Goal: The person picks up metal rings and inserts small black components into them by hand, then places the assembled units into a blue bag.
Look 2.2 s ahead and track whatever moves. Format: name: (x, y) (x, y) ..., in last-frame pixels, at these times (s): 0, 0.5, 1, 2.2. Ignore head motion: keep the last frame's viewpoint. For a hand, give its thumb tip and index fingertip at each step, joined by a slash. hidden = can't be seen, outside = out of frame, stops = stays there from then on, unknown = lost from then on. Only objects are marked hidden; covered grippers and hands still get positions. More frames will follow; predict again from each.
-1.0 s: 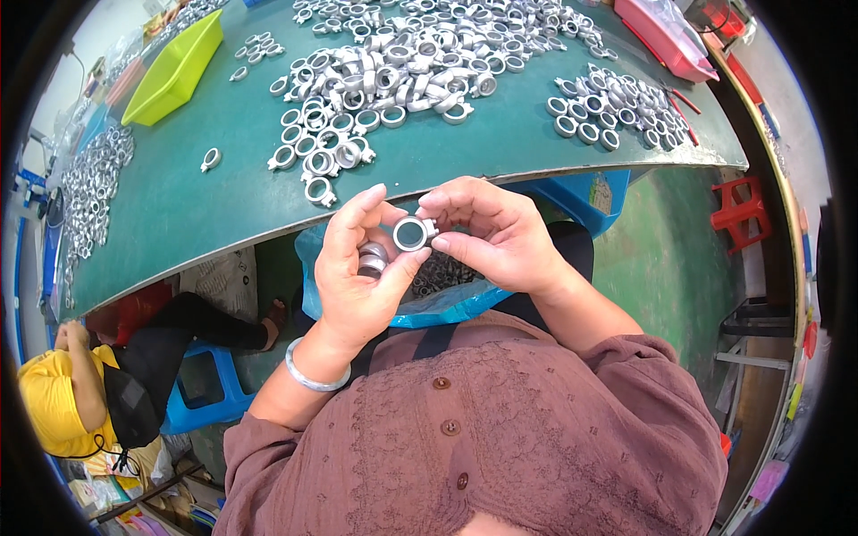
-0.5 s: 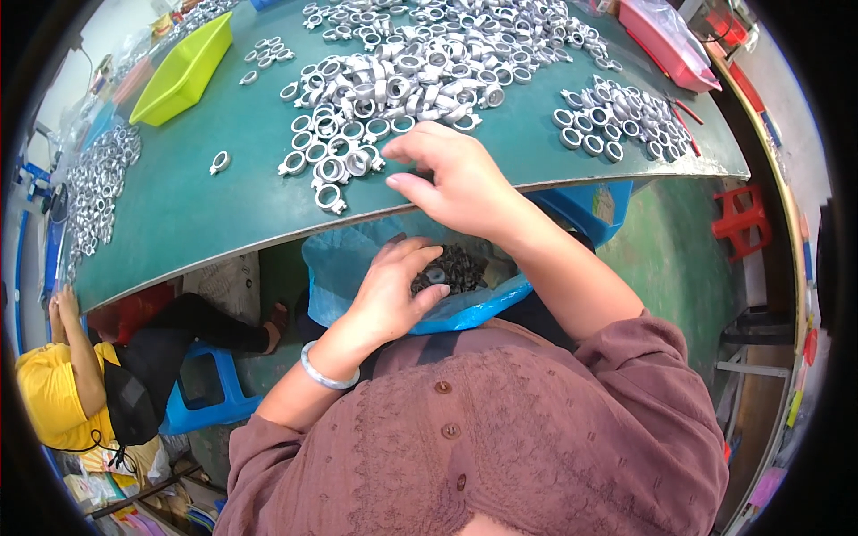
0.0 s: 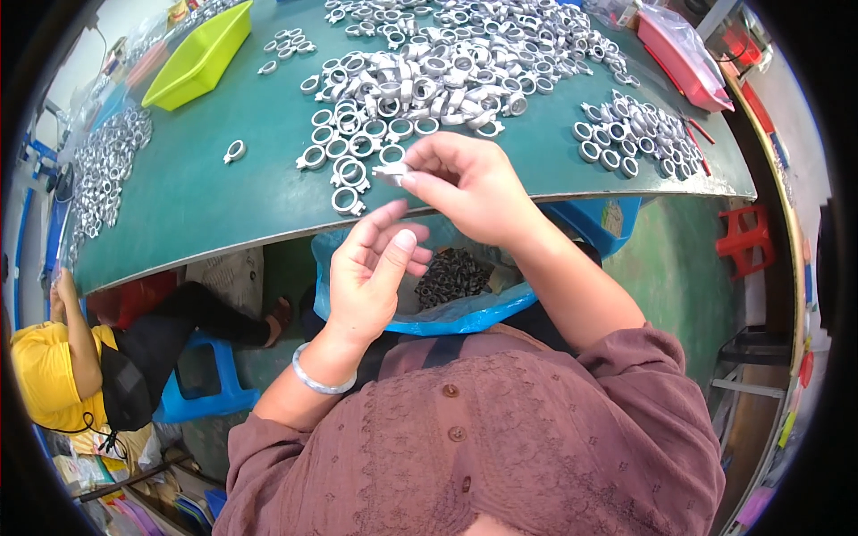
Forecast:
silver metal ring with tab: (391, 170) (420, 224) (426, 234) (415, 258)
left hand: (412, 236)/(412, 208) (428, 247)/(413, 205) (434, 253)/(419, 215) (414, 255)/(426, 230)
right hand: (405, 177)/(411, 173) (438, 242)/(434, 223) (450, 238)/(438, 217) (411, 168)/(417, 149)

